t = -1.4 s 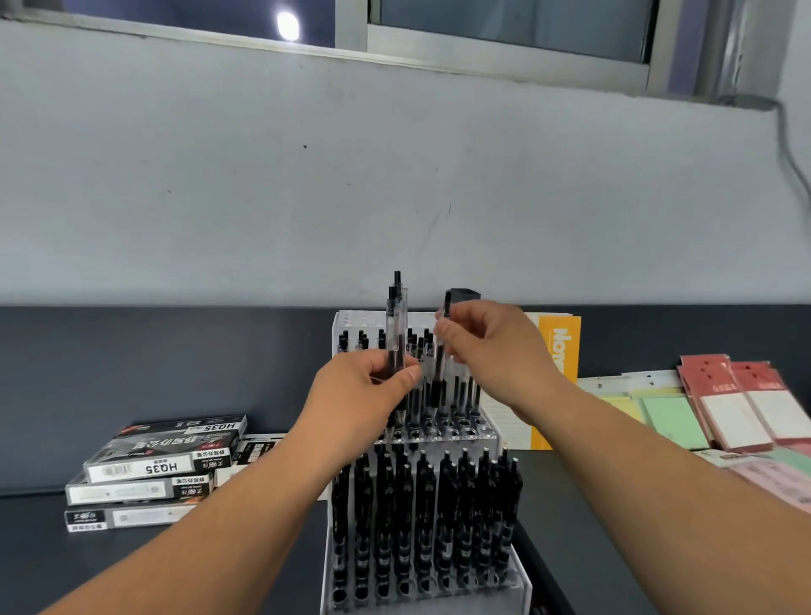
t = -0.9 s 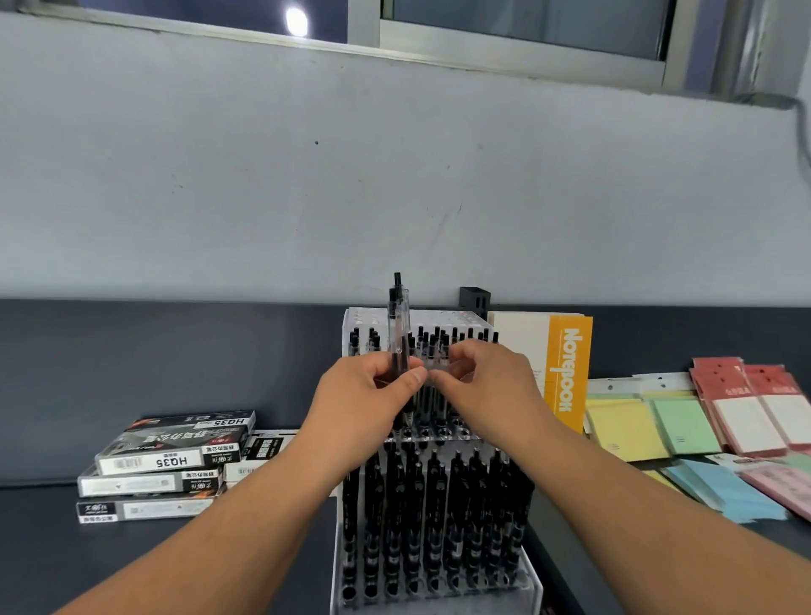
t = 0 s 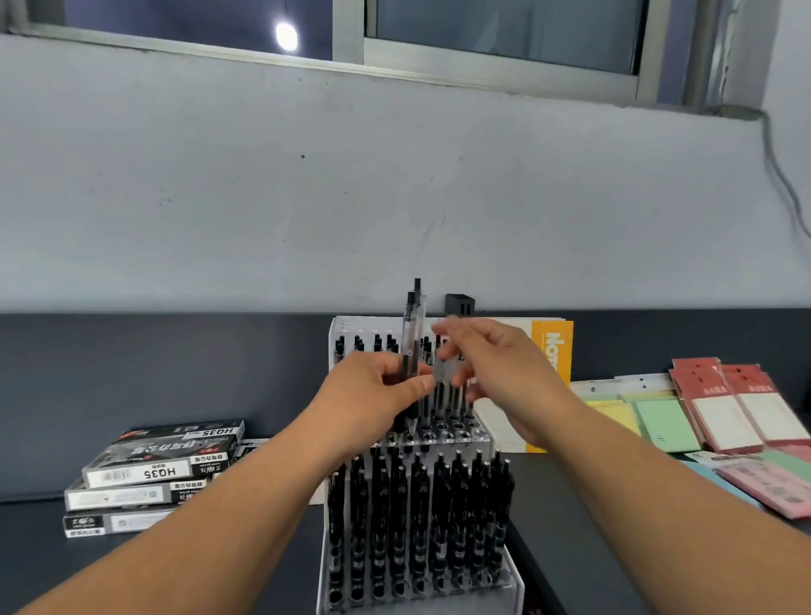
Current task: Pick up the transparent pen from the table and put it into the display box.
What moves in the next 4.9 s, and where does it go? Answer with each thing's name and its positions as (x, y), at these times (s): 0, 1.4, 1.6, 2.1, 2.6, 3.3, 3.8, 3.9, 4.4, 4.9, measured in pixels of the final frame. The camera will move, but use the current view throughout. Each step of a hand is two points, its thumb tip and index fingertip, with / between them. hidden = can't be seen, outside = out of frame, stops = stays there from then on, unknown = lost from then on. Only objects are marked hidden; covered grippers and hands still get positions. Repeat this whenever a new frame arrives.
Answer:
left hand: (431, 373)/(434, 371) (462, 381)/(458, 376) (457, 376)/(451, 385) (452, 382)/(447, 393) (457, 359)/(452, 317) (184, 413)/(145, 357) unknown
right hand: (444, 323)/(432, 331) (459, 362)/(468, 365) (456, 367)/(477, 367) (450, 373)/(471, 372) (461, 359)/(454, 335) (183, 413)/(203, 354) unknown

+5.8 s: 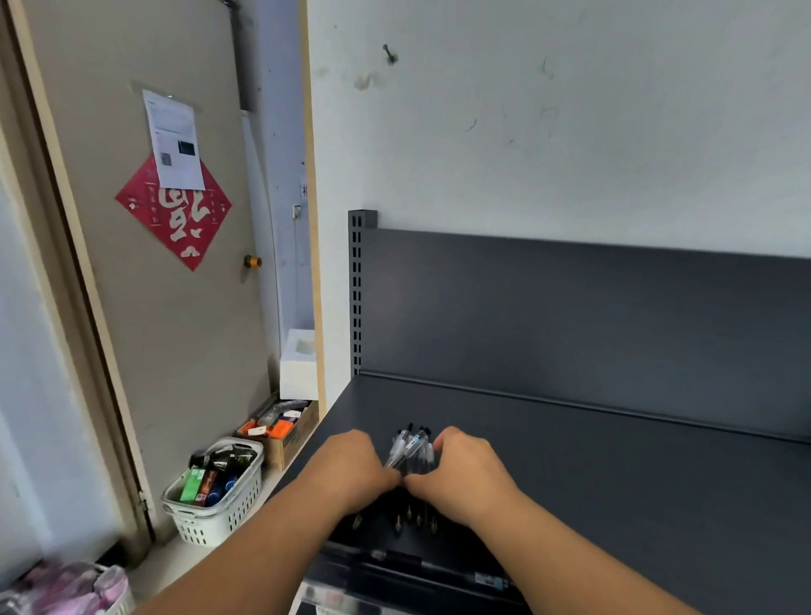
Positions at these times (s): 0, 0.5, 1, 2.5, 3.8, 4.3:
bunch of transparent pens: (409, 472) (407, 472) (403, 470) outside outside outside
right hand: (405, 478)/(435, 456) (421, 472)/(439, 456) (410, 483)/(417, 487) unknown

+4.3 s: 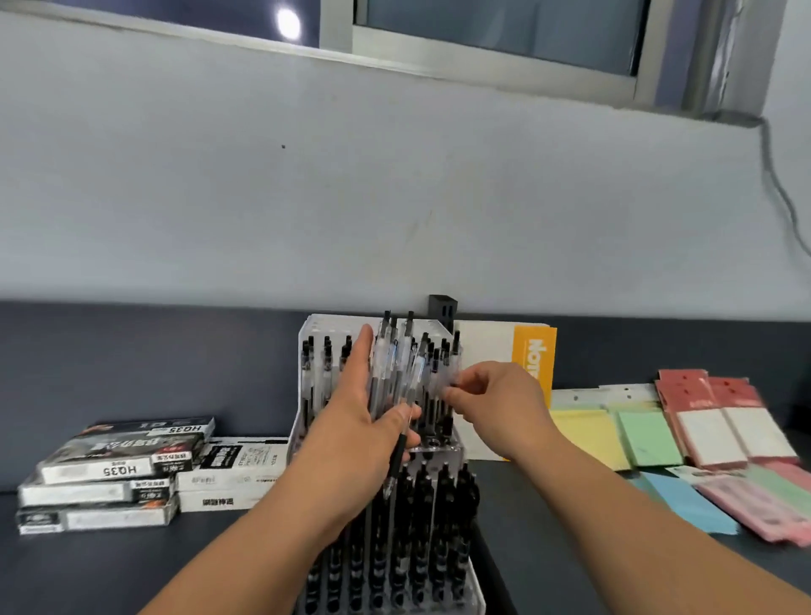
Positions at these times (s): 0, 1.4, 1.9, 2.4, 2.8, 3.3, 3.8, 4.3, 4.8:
bunch of transparent pens: (394, 393) (304, 396) (230, 397) (237, 398) (237, 398) (240, 401) (233, 404) (274, 405) (270, 395)
transparent pen: hidden (332, 388) (317, 366) (304, 366) (296, 396) (297, 399) (293, 399) hidden hidden
transparent pen: hidden hidden hidden hidden hidden hidden hidden (301, 377) (325, 383)
left hand: (408, 396)/(366, 310) (319, 409)/(332, 375) (250, 405)/(215, 323) (258, 409)/(224, 333) (258, 409)/(224, 336) (262, 416)/(229, 337) (254, 421)/(232, 348) (288, 419)/(299, 404) (281, 406)/(290, 400)
right hand: (439, 387)/(452, 389) (315, 376)/(329, 372) (302, 347)/(319, 314) (289, 348)/(303, 320) (279, 390)/(296, 374) (287, 390)/(302, 402) (281, 390)/(296, 402) (282, 369)/(297, 365) (315, 370)/(326, 344)

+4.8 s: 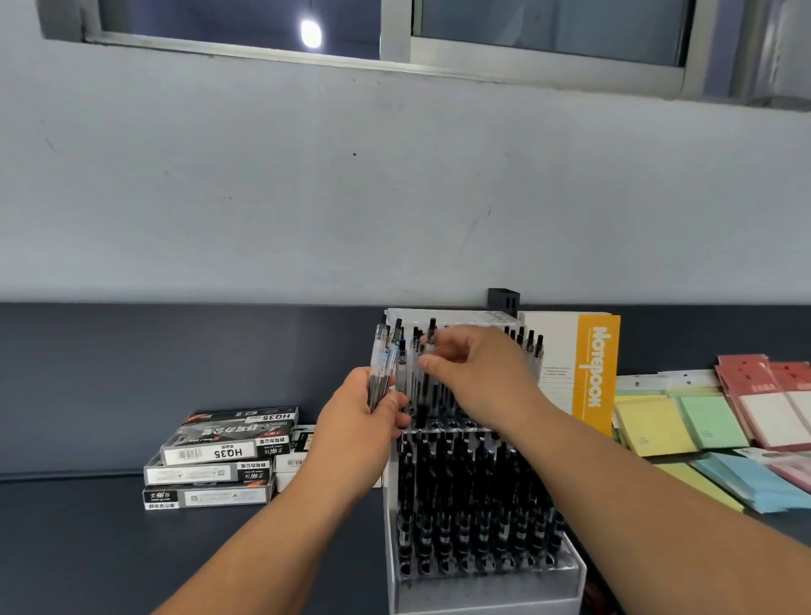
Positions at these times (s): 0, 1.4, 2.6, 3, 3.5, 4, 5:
bunch of transparent pens: (383, 378) (429, 366) (438, 359) (462, 349) (465, 371) hidden hidden
transparent pen: hidden hidden hidden (505, 351) (489, 370) (477, 388) hidden
left hand: (393, 388)/(401, 382) (442, 374)/(453, 370) (456, 360)/(452, 375) (465, 342)/(471, 337) (469, 367)/(470, 360) (468, 378)/(458, 379) (460, 337)/(469, 338)
right hand: (418, 356)/(422, 333) (452, 347)/(463, 338) (445, 340)/(437, 356) (513, 306)/(515, 316) (476, 344)/(485, 352) (465, 365)/(458, 349) (461, 360)/(469, 356)

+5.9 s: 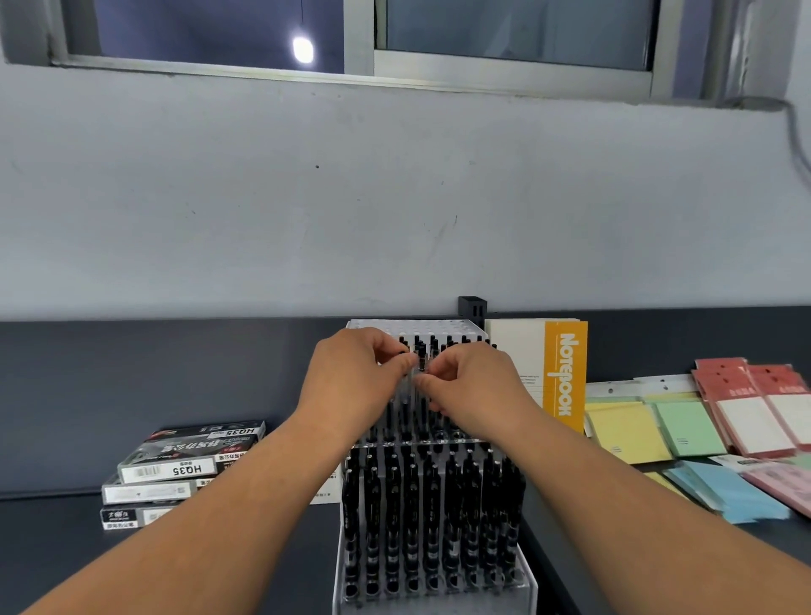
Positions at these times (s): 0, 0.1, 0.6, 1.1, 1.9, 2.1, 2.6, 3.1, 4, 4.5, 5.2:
left hand: (415, 351)/(408, 357) (418, 353)/(409, 359) (416, 352)/(407, 356) (411, 347)/(403, 359) (414, 344)/(404, 357) (414, 344)/(404, 360) (421, 349)/(419, 362) (418, 348)/(410, 361) (428, 507)/(363, 386) (431, 531)/(366, 400) (434, 496)/(388, 405)
right hand: (412, 371)/(420, 379) (415, 375)/(425, 386) (413, 378)/(422, 375) (416, 375)/(423, 372) (413, 385)/(419, 373) (419, 376)/(426, 369) (418, 385)/(420, 383) (412, 386)/(419, 393) (440, 517)/(464, 381) (445, 531)/(468, 392) (430, 501)/(433, 414)

